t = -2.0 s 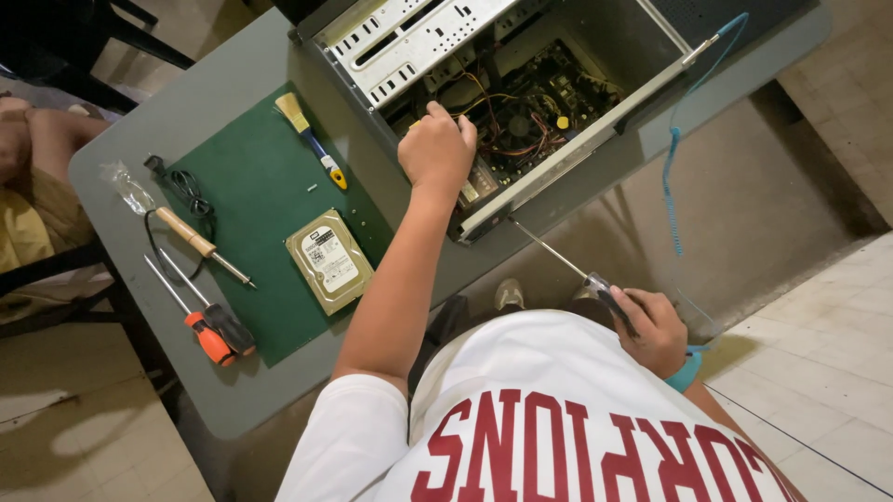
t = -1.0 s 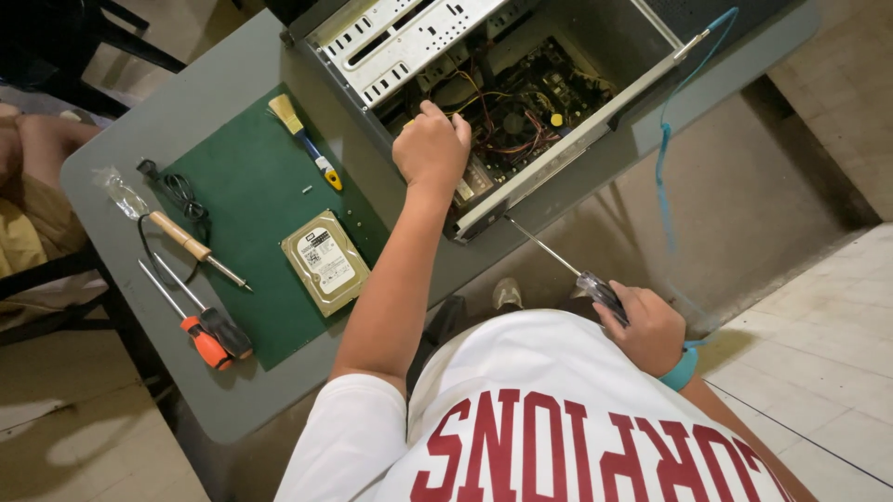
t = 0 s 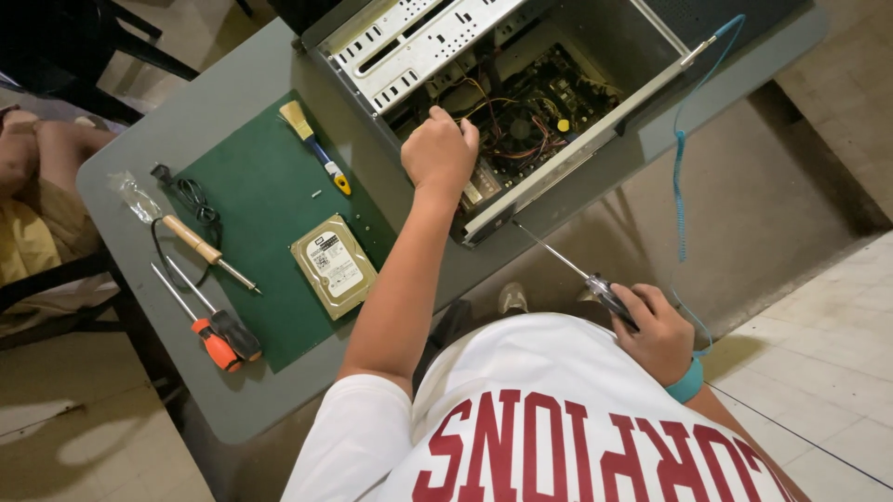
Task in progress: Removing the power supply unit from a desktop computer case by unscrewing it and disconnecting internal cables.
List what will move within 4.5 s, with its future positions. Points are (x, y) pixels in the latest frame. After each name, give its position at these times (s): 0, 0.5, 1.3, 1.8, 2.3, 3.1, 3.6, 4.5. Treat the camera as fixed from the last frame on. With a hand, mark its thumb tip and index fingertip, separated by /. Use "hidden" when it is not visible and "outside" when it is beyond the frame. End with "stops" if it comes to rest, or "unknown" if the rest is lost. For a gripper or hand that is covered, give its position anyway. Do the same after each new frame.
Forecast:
right hand: (619, 309)/(617, 290) (608, 309)/(619, 286) (605, 313)/(612, 297) (610, 299)/(602, 320) (608, 311)/(623, 291) (612, 303)/(620, 282) (599, 307)/(600, 301) (607, 306)/(618, 284)

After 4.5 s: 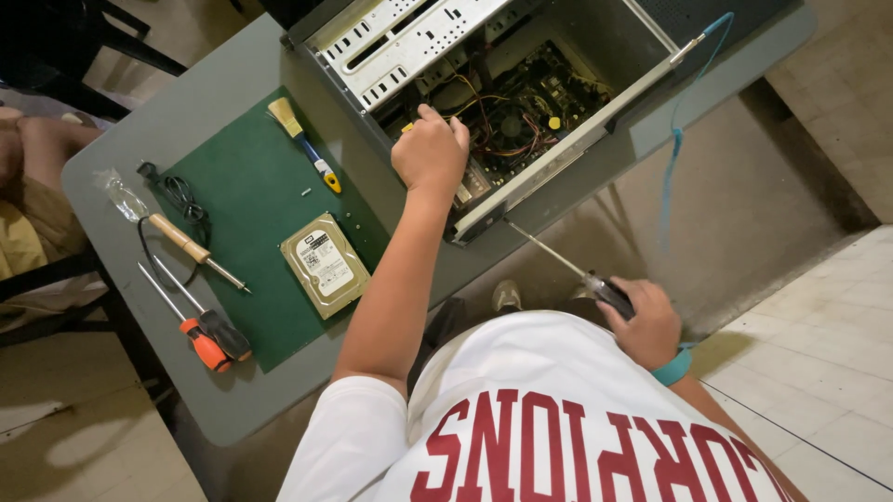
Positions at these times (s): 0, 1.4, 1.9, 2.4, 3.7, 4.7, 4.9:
long screwdriver with black and clear handle: (589, 280) (589, 275) (585, 284) (584, 284) (591, 287) (614, 305) (576, 305)
small metal screw: (505, 219) (507, 219) (506, 220) (508, 221) (510, 221) (489, 252) (421, 289)
left hand: (456, 125)/(422, 108) (457, 123)/(423, 108) (457, 123)/(423, 107) (456, 122)/(423, 107) (460, 125)/(427, 105) (386, 240)/(402, 229) (411, 268)/(443, 260)
right hand: (601, 305)/(612, 282) (606, 301)/(620, 280) (603, 299)/(607, 294) (603, 310)/(611, 287) (597, 302)/(611, 296) (645, 329)/(645, 310) (612, 324)/(608, 302)

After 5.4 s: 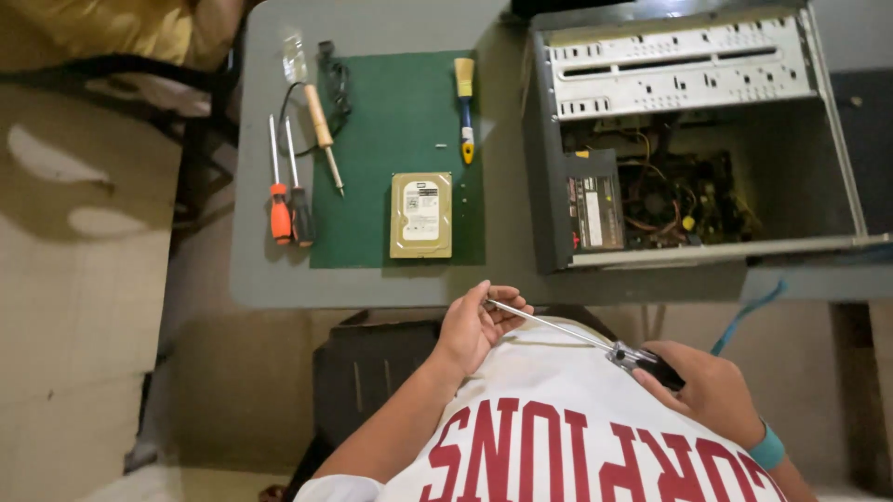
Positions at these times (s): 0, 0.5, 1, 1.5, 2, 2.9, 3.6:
long screwdriver with black and clear handle: (607, 349) (641, 315) (648, 299) (612, 285) (594, 298) (529, 187) (502, 214)
small metal screw: (487, 300) (524, 288) hidden hidden hidden (415, 111) (415, 111)
left hand: (487, 285)/(514, 295) (519, 279)/(525, 271) (478, 273)/(474, 256) (398, 176)/(393, 172) (410, 131)/(418, 95) (486, 147)/(514, 141) (501, 215)/(498, 221)
right hand: (643, 378)/(645, 350) (685, 339)/(682, 303) (697, 301)/(672, 283) (658, 292)/(636, 266) (630, 310)/(620, 297) (553, 239)/(549, 211) (713, 254)/(697, 239)

